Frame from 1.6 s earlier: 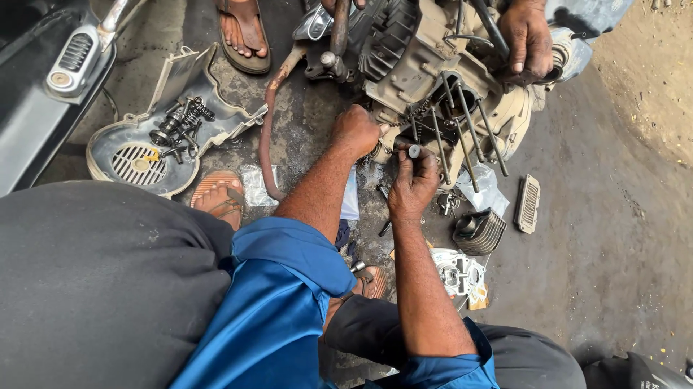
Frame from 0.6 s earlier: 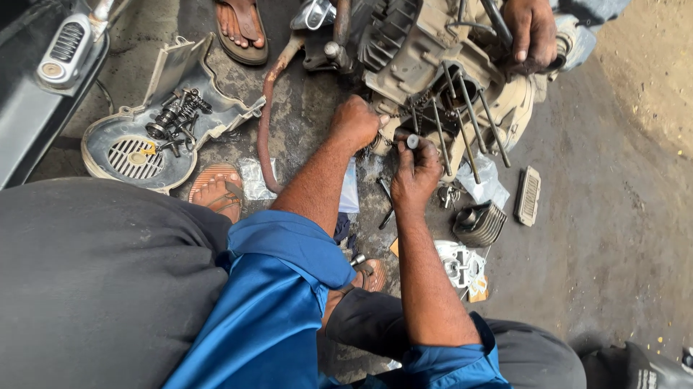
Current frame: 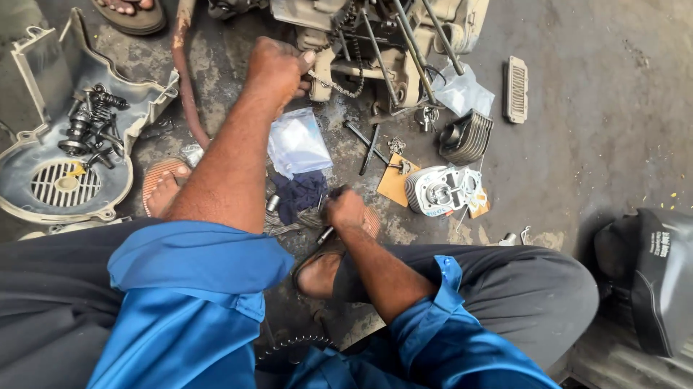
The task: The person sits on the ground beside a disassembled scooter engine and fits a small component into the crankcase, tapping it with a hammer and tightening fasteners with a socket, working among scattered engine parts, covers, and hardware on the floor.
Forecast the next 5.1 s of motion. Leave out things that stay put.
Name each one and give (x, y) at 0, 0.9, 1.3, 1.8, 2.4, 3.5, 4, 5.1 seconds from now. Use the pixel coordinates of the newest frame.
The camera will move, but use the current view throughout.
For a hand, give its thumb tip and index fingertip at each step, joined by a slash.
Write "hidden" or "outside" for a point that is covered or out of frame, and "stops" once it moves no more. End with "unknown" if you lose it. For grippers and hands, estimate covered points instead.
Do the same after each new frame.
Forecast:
metal timing chain: (344, 90) (346, 84) (340, 78) (337, 75) (329, 73) stops
steel socket extension bar: (326, 233) (355, 147) (372, 87) (353, 68) (350, 62) (349, 75) (373, 80) (353, 56)
left hand: (312, 55)/(307, 64) (311, 54)/(307, 59) (313, 58)/(298, 55) (310, 57)/(299, 55) (317, 53)/(293, 54) (315, 53)/(303, 63) (317, 49)/(301, 56) (317, 52)/(306, 62)
right hand: (326, 203)/(339, 197) (333, 164)/(342, 143) (353, 91)/(364, 76) (339, 71)/(347, 61) (332, 77)/(333, 69) (329, 78)/(333, 69) (348, 85)/(351, 75) (333, 71)/(338, 62)

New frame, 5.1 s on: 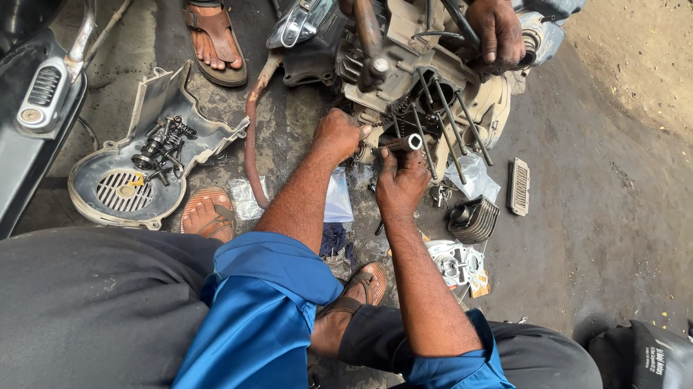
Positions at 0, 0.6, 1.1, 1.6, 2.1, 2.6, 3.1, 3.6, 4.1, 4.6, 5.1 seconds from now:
metal timing chain: (374, 148) (371, 144) (380, 146) (387, 137) (391, 131) (390, 142) (394, 150) (392, 146) (397, 141) (392, 144) (384, 156)
steel socket extension bar: (407, 143) (391, 154) (339, 200) stops
left hand: (372, 131)/(359, 137) (368, 131)/(352, 131) (360, 130)/(350, 125) (371, 125)/(365, 121) (387, 126)/(371, 128) (381, 122)/(376, 124) (395, 124)/(387, 128) (403, 108)/(392, 115) (407, 105)/(397, 115) (399, 108)/(390, 116) (381, 117)/(376, 124)
right hand: (387, 150)/(392, 144) (384, 157)/(385, 152) (391, 168)/(399, 159) (376, 147)/(373, 161) (377, 147)/(369, 161) (389, 168)/(385, 168) (315, 197)/(320, 193) (372, 156)/(374, 152) (370, 147)/(371, 141) (364, 148)/(372, 140) (393, 168)/(394, 161)

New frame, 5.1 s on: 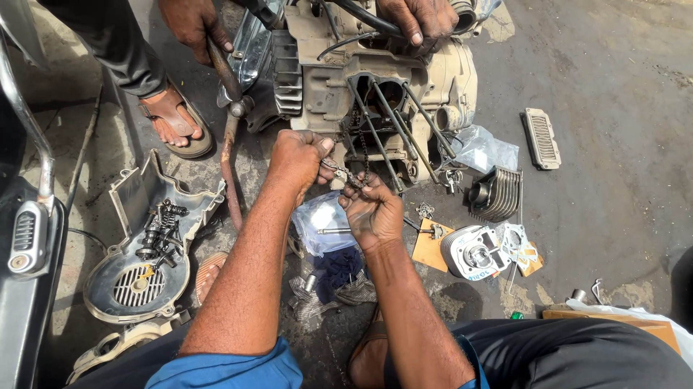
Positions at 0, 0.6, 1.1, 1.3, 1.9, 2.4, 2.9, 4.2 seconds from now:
metal timing chain: (352, 176) (348, 178) (354, 180) (355, 180) (350, 175) (348, 176) (345, 172) (370, 179)
left hand: (331, 142)/(332, 148) (328, 150)/(328, 155) (326, 149)/(329, 154) (326, 149)/(328, 155) (326, 157)/(328, 163) (329, 162)/(326, 162) (327, 153)/(328, 156) (336, 165)/(338, 168)
right hand: (366, 185)/(365, 176) (357, 183)/(363, 177) (364, 186)/(365, 177) (362, 186)/(367, 179) (361, 176)/(370, 170) (365, 174)/(374, 173) (363, 171)/(371, 172) (356, 271)/(371, 249)

